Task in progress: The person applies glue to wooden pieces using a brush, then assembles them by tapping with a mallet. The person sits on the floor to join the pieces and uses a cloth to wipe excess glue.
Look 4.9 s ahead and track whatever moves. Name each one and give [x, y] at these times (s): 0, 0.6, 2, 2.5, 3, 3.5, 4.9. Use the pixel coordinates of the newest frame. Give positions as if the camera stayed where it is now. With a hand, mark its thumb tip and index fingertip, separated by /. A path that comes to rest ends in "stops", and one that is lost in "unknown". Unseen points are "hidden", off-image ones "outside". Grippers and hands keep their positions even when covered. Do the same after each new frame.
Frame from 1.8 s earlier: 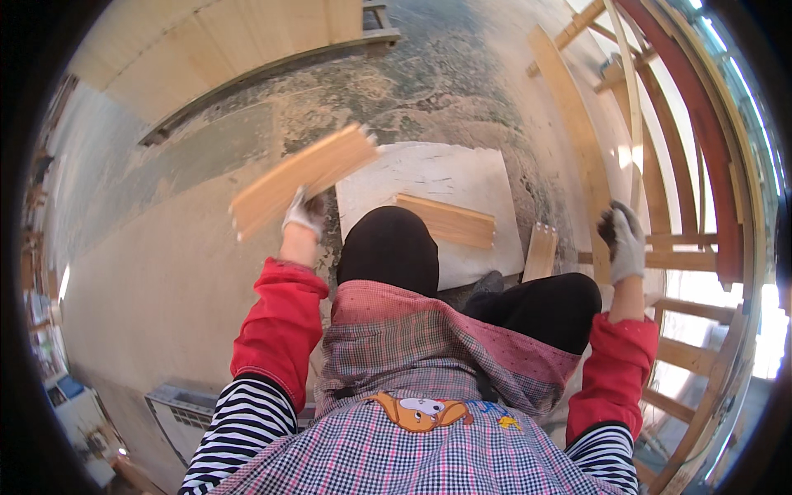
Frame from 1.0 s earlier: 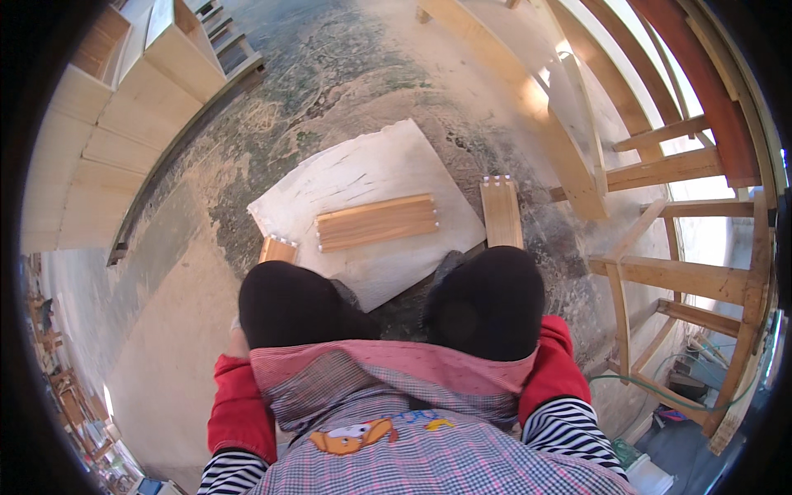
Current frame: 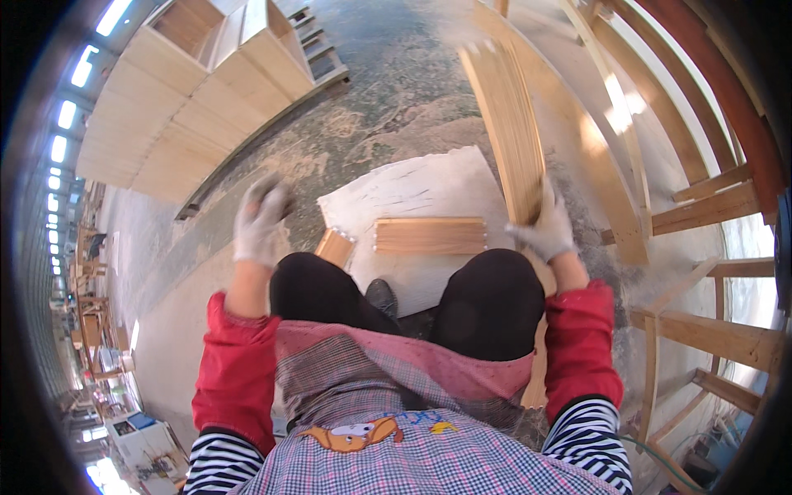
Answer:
long dovetailed wooden board: [510, 142] [234, 197] [265, 186] [296, 187] [286, 185] [279, 180] [279, 148]
left hand: [278, 188]/[280, 178] [242, 221]/[243, 215] [275, 204]/[277, 205] [279, 194]/[282, 194] [264, 184]/[254, 172] [239, 178]/[227, 166] [248, 173]/[236, 159]
right hand: [511, 228]/[548, 175] [409, 202]/[412, 179] [428, 175]/[429, 169] [553, 183]/[565, 154] unknown

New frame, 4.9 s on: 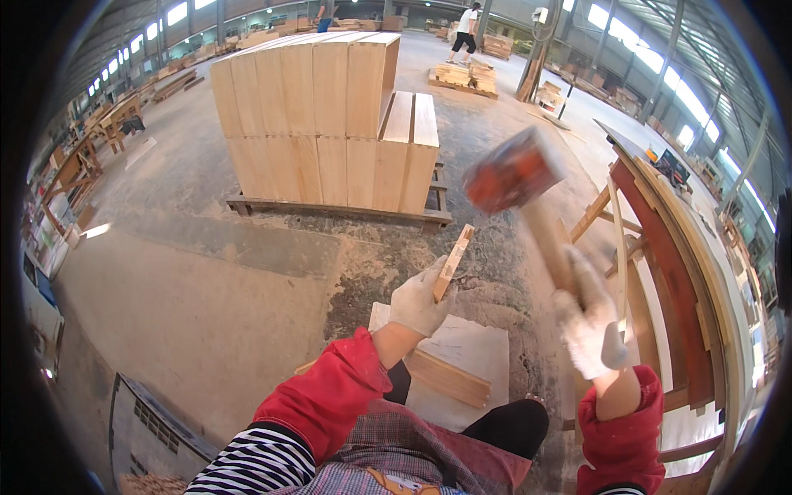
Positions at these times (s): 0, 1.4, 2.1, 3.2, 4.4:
long dovetailed wooden board: [445, 275] [453, 289] [469, 285] [468, 293] [471, 285]
red mallet with wooden handle: [532, 204] [527, 235] [537, 243] [528, 265] [551, 247]
left hand: [452, 289]/[443, 270] [463, 297]/[454, 282] [470, 300]/[461, 275] [474, 301]/[465, 281] [474, 304]/[463, 286]
right hand: [554, 303]/[562, 256] [564, 338]/[566, 291] [580, 331]/[579, 292] [579, 354]/[579, 310] [580, 322]/[583, 291]

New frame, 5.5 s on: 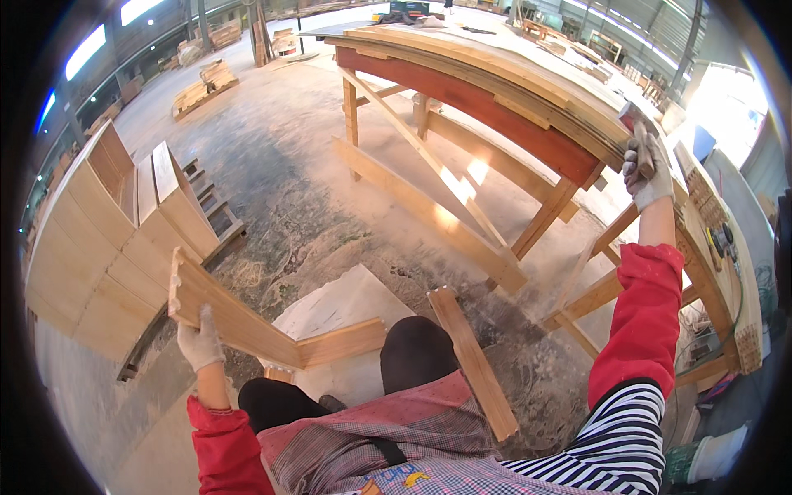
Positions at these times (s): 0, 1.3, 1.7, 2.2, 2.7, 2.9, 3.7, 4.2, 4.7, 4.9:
long dovetailed wooden board: [473, 361] [450, 326] [486, 231] [460, 346] [432, 323] [448, 344] [432, 408] [379, 324] [376, 296] [374, 294]
left hand: [205, 304]/[201, 302] [172, 329]/[166, 324] [192, 311]/[189, 305] [208, 301]/[204, 298] [379, 400]/[378, 392] [430, 421]/[431, 414] [449, 470]/[457, 463] [400, 393]/[402, 388] [405, 394]/[405, 389] [407, 395]/[407, 390]
right hand: [649, 136]/[638, 138] [458, 363]/[466, 363] [475, 286]/[482, 281] [426, 293]/[433, 288] [402, 299]/[404, 298] [408, 310]/[409, 309] [421, 317]/[427, 308] [422, 313]/[429, 305] [415, 311]/[421, 306] [409, 312]/[415, 305]

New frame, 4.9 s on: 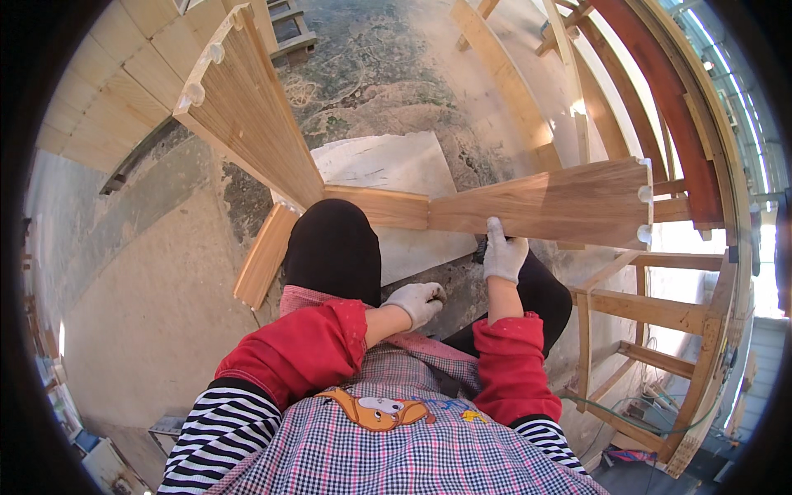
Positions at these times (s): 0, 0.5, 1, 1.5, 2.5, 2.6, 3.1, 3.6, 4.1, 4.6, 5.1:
long dovetailed wooden board: [544, 205] [534, 168] [547, 139] [561, 141] [572, 151] [566, 145] [570, 146] [566, 145] [562, 142] [564, 145] [506, 181]
red mallet with wooden handle: [764, 259] [764, 259] [764, 259] [767, 256] [696, 187] [698, 174] [740, 132] [701, 193] [712, 216] [740, 132] [768, 203]
left hand: [440, 306]/[439, 299] [481, 263]/[473, 229] [587, 164]/[569, 92] [594, 179]/[573, 97] [589, 178]/[571, 99] [585, 176]/[567, 98] [588, 180]/[571, 99] [585, 177]/[567, 95] [583, 175]/[569, 96] [582, 180]/[567, 95] [552, 208]/[534, 105]
right hand: [492, 221]/[500, 215] [482, 200]/[490, 194] [488, 208]/[488, 194] [765, 269]/[760, 244] [687, 275]/[702, 233] [688, 266]/[699, 220] [705, 235]/[708, 193] [681, 284]/[694, 237] [688, 306]/[704, 259] [701, 234]/[708, 195] [742, 244]/[743, 224]

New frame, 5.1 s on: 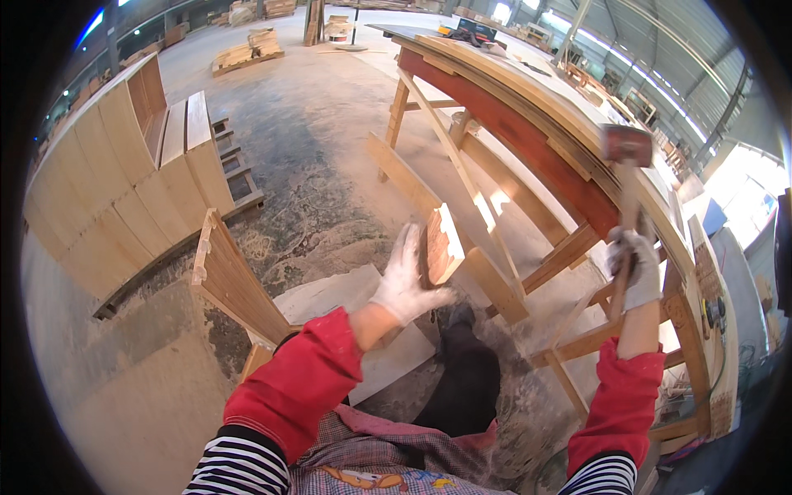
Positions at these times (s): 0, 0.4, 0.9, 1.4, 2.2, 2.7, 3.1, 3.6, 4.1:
short dovetailed wooden board: [256, 361] [256, 361] [224, 385] [233, 380] [159, 360] [276, 252] [347, 227] [335, 235] [319, 241]
long dovetailed wooden board: [442, 247] [442, 247] [442, 247] [442, 247] [442, 247] [460, 265] [420, 289] [421, 292] [441, 284]
red mallet with wooden handle: [627, 173] [651, 211] hidden hidden hidden hidden hidden hidden hidden
left hand: [444, 295]/[407, 227] [275, 359]/[268, 345] [272, 407]/[254, 396] [265, 398]/[252, 383] [175, 393]/[179, 370] [242, 277]/[257, 250] [329, 234]/[335, 230] [353, 241]/[363, 245] [371, 242]/[382, 244]
right hand: [628, 225]/[629, 207] [666, 204]/[661, 195] [537, 296]/[538, 293] [546, 303]/[548, 301] [497, 302]/[496, 294] [421, 321]/[430, 292] [409, 322]/[417, 297] [410, 318]/[418, 304] [421, 308]/[424, 299]

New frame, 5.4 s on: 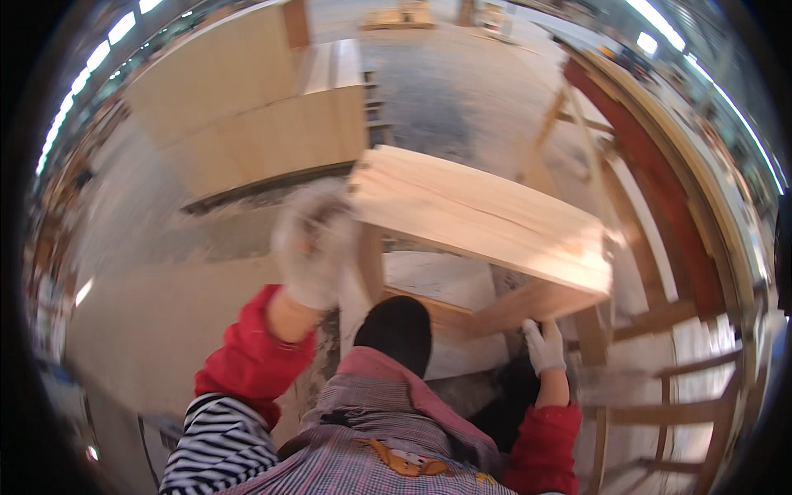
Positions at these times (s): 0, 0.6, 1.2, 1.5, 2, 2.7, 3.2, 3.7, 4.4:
short dovetailed wooden board: [483, 220] [498, 222] [477, 212] [465, 207] [467, 209] [475, 215] [471, 218] [473, 213] [467, 218]
red mallet with wooden handle: hidden [758, 299] [615, 297] [626, 285] [622, 293] [663, 297] [653, 297] [646, 273] [385, 121]
left hand: [335, 219]/[336, 193] [335, 194]/[320, 150] [352, 190]/[321, 149] [350, 195]/[320, 151] [336, 147]/[369, 138] [377, 139]/[391, 145] [375, 143]/[376, 135] [378, 143]/[384, 140] [378, 148]/[403, 139]
right hand: [528, 324]/[533, 311] [762, 305]/[757, 296] [619, 343]/[604, 353] [626, 342]/[609, 353] [613, 353]/[605, 342] [659, 356]/[645, 342] [647, 367]/[633, 350] [625, 340]/[627, 330] [482, 241]/[478, 160]

